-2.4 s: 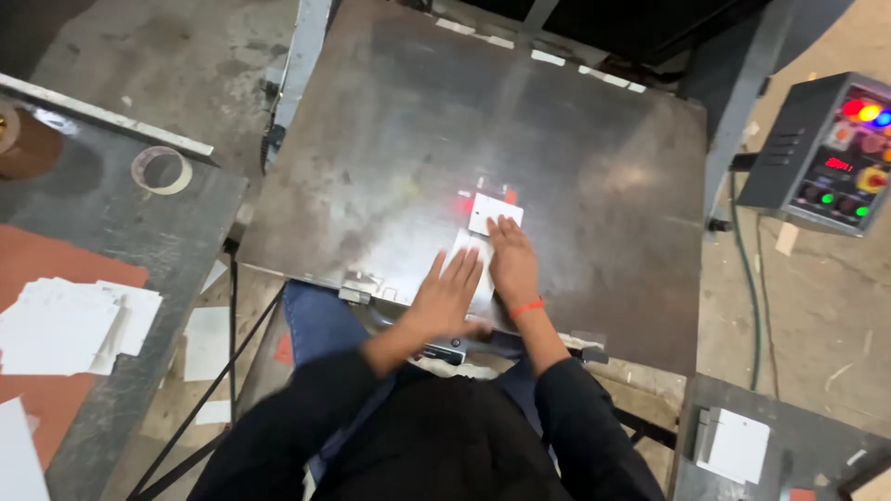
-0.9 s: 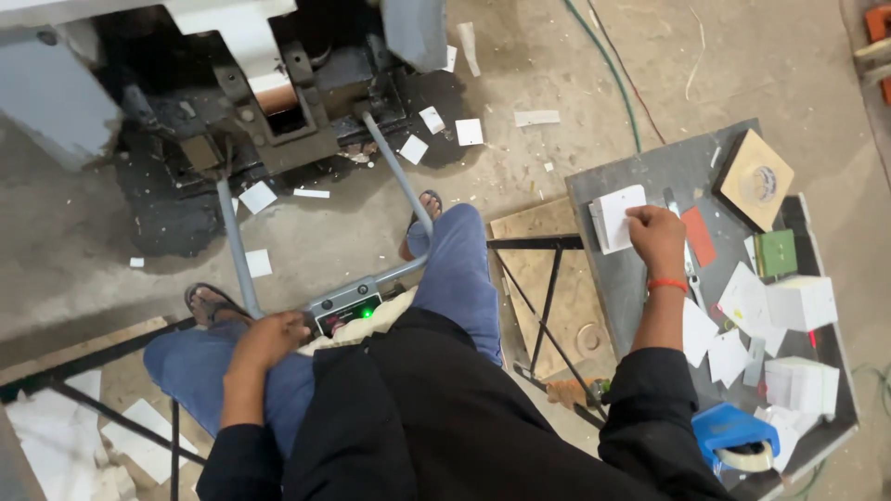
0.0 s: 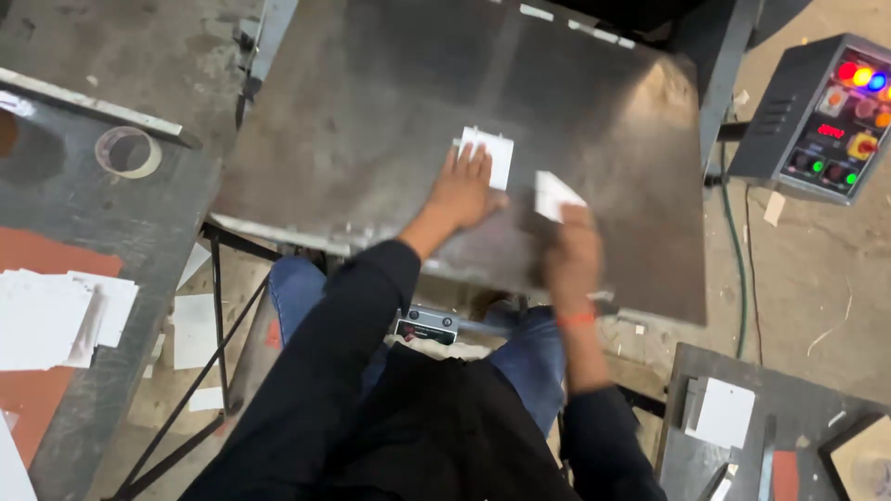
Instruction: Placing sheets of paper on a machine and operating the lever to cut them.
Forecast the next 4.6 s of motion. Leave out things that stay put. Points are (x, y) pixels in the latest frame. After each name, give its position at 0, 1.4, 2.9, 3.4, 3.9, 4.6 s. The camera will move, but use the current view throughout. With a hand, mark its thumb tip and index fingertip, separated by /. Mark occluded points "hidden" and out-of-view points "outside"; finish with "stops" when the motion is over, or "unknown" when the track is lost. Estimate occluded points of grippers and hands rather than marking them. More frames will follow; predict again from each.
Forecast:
white paper card: (558, 198) hidden (408, 270) (56, 328) hidden hidden
white paper card: (725, 413) (740, 383) (473, 161) hidden hidden hidden
white paper card: hidden hidden (729, 403) (729, 403) (748, 393) (750, 406)
left hand: (505, 201)/(490, 152) (420, 300)/(425, 287) (393, 290)/(404, 274) (107, 337)/(58, 336) (417, 290)/(422, 276) (415, 294)/(418, 290)
right hand: (566, 243)/(564, 208) (701, 387)/(733, 404) (482, 193)/(468, 173) (514, 24)/(528, 6) (715, 382)/(747, 406) (752, 425)/(754, 428)

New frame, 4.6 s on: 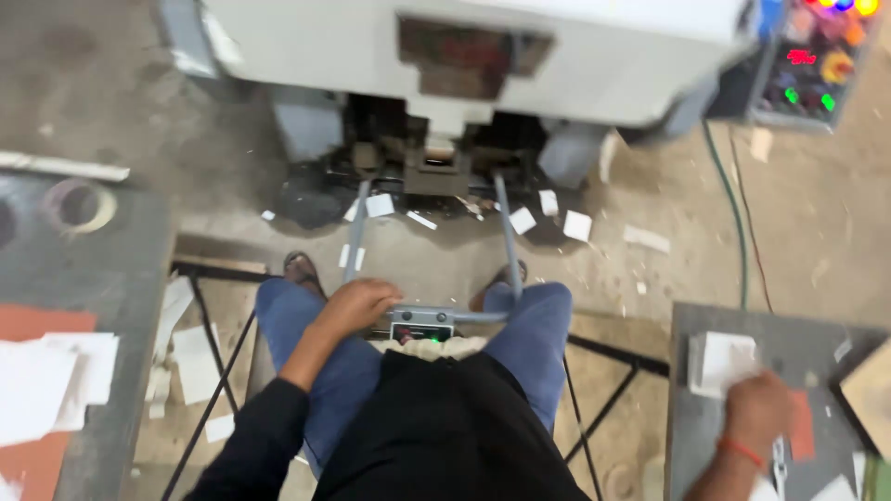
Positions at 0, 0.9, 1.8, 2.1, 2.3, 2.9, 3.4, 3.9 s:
white paper card: (745, 365) (431, 161) hidden hidden hidden (433, 125) (381, 281) (49, 370)
white paper card: hidden (710, 380) (736, 349) (725, 360) (737, 370) (601, 211) (438, 169) hidden
left hand: (393, 301)/(397, 297) (354, 302)/(361, 283) (302, 273)/(293, 264) (394, 317)/(393, 303) (392, 308)/(394, 296) (468, 173)/(462, 152) (356, 302)/(365, 281) (82, 398)/(55, 393)
right hand: (749, 383)/(752, 386) (452, 185)/(439, 165) (699, 312)/(706, 310) (698, 365)/(727, 383) (735, 374)/(739, 386) (624, 252)/(618, 226) (449, 194)/(436, 177) unknown

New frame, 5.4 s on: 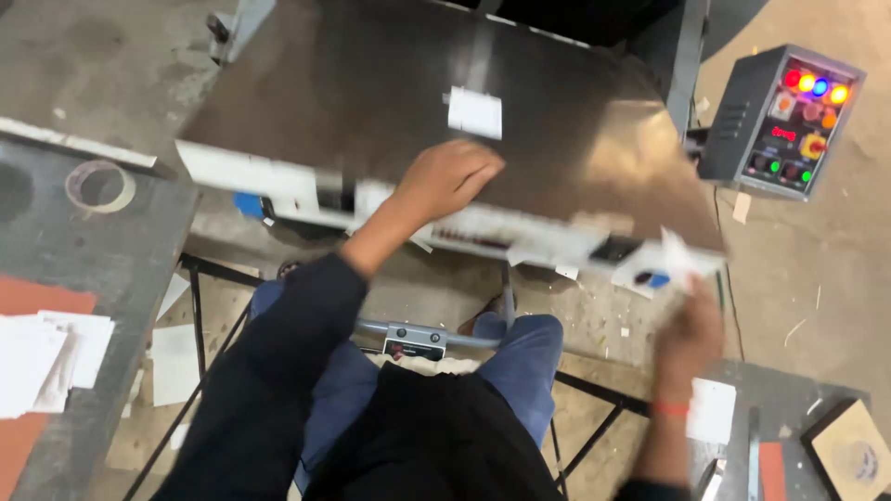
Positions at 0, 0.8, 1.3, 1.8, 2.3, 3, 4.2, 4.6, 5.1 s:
white paper card: (475, 113) (61, 290) hidden hidden hidden hidden hidden hidden hidden
white paper card: (678, 260) (480, 104) hidden hidden hidden (428, 288) hidden hidden hidden
white paper card: (711, 412) (711, 412) (711, 412) (712, 386) (770, 405) (459, 188) hidden hidden (486, 115)
white paper card: hidden hidden hidden hidden (720, 406) (720, 406) (719, 382) (721, 393) (726, 292)
left hand: (488, 178)/(492, 173) (100, 337)/(98, 314) (188, 313)/(179, 302) (394, 306)/(394, 290) (430, 301)/(433, 294) (418, 318)/(422, 285) (386, 311)/(386, 295) (388, 291)/(390, 283) (501, 228)/(502, 222)
right hand: (690, 303)/(690, 280) (480, 124)/(482, 118) (655, 263)/(653, 251) (701, 398)/(717, 400) (760, 427)/(761, 410) (465, 221)/(455, 197) (690, 384)/(720, 397) (694, 398)/(723, 401) (720, 331)/(720, 310)

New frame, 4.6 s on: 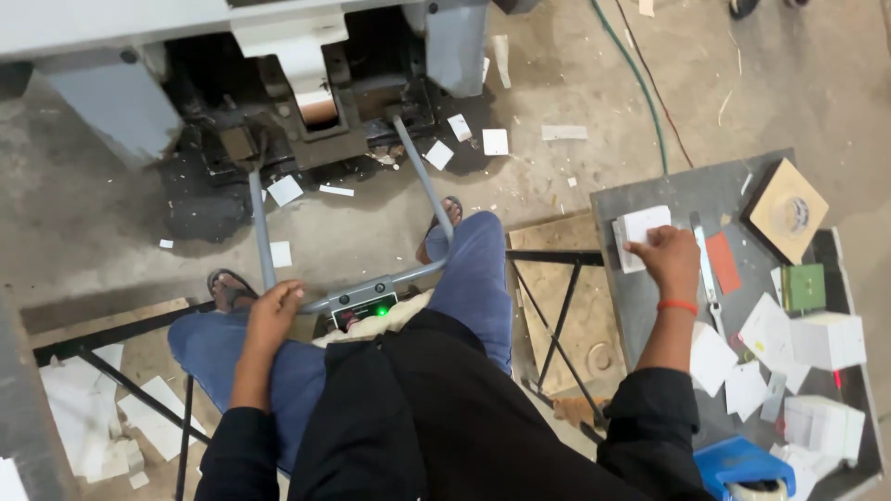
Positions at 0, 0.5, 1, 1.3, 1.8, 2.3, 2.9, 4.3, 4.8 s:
white paper card: hidden (249, 79) (314, 288) outside hidden hidden hidden hidden hidden
white paper card: (647, 234) (597, 152) (302, 152) (284, 59) hidden hidden outside outside outside
white paper card: hidden (653, 249) (653, 249) (653, 249) (653, 249) (647, 229) (690, 211) hidden hidden
left hand: (302, 294)/(302, 283) (343, 197)/(345, 189) (314, 310)/(318, 287) (22, 465)/(9, 461) (88, 423)/(47, 432) (347, 319)/(343, 300) (344, 304)/(347, 292) (23, 478)/outside (346, 320)/(339, 312)
right hand: (628, 247)/(655, 237) (612, 189)/(605, 168) (335, 184)/(307, 167) (292, 82)/(302, 72) (477, 137)/(472, 128) (642, 241)/(654, 237) (688, 236)/(683, 221) unknown

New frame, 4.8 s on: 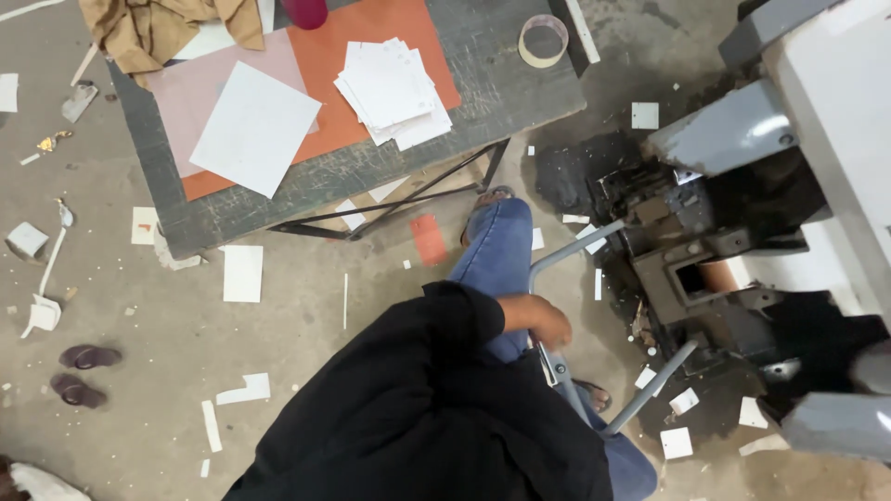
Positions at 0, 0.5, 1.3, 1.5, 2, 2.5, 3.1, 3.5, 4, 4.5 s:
white paper card: hidden hidden (671, 360) (577, 176) (430, 121) hidden hidden hidden hidden hidden
white paper card: hidden hidden (786, 340) (864, 315) hidden hidden hidden (760, 352) (599, 270) (752, 369)
white paper card: hidden hidden outside outside outside outside outside (822, 416) (848, 328) hidden
left hand: (547, 351)/(550, 340) (623, 373)/(627, 371) (629, 354)/(658, 356) (537, 190)/(559, 179) (417, 148)/(422, 127) (580, 343)/(589, 332) (669, 401)/(682, 416) (727, 413)/(773, 366) (593, 281)/(632, 287) (734, 370)/(763, 376)

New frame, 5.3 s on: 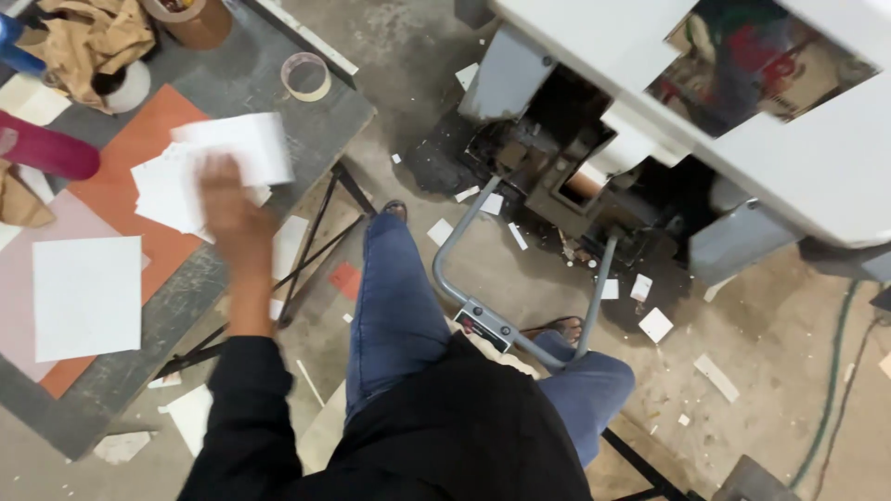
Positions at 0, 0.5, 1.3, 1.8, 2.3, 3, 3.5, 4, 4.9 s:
white paper card: hidden (689, 117) (410, 206) (234, 196) hidden hidden hidden hidden hidden
white paper card: outside outside (631, 145) hidden hidden (711, 103) (546, 293) (191, 198) hidden
white paper card: hidden outside outside outside outside (884, 491) (595, 217) (693, 99) hidden
left hand: (252, 196)/(243, 163) (427, 199)/(421, 161) (390, 221)/(397, 199) (248, 218)/(233, 201) (469, 286)/(469, 271) (611, 278)/(614, 274) (519, 322)/(538, 284) (215, 232)/(203, 213) (479, 327)/(480, 317)

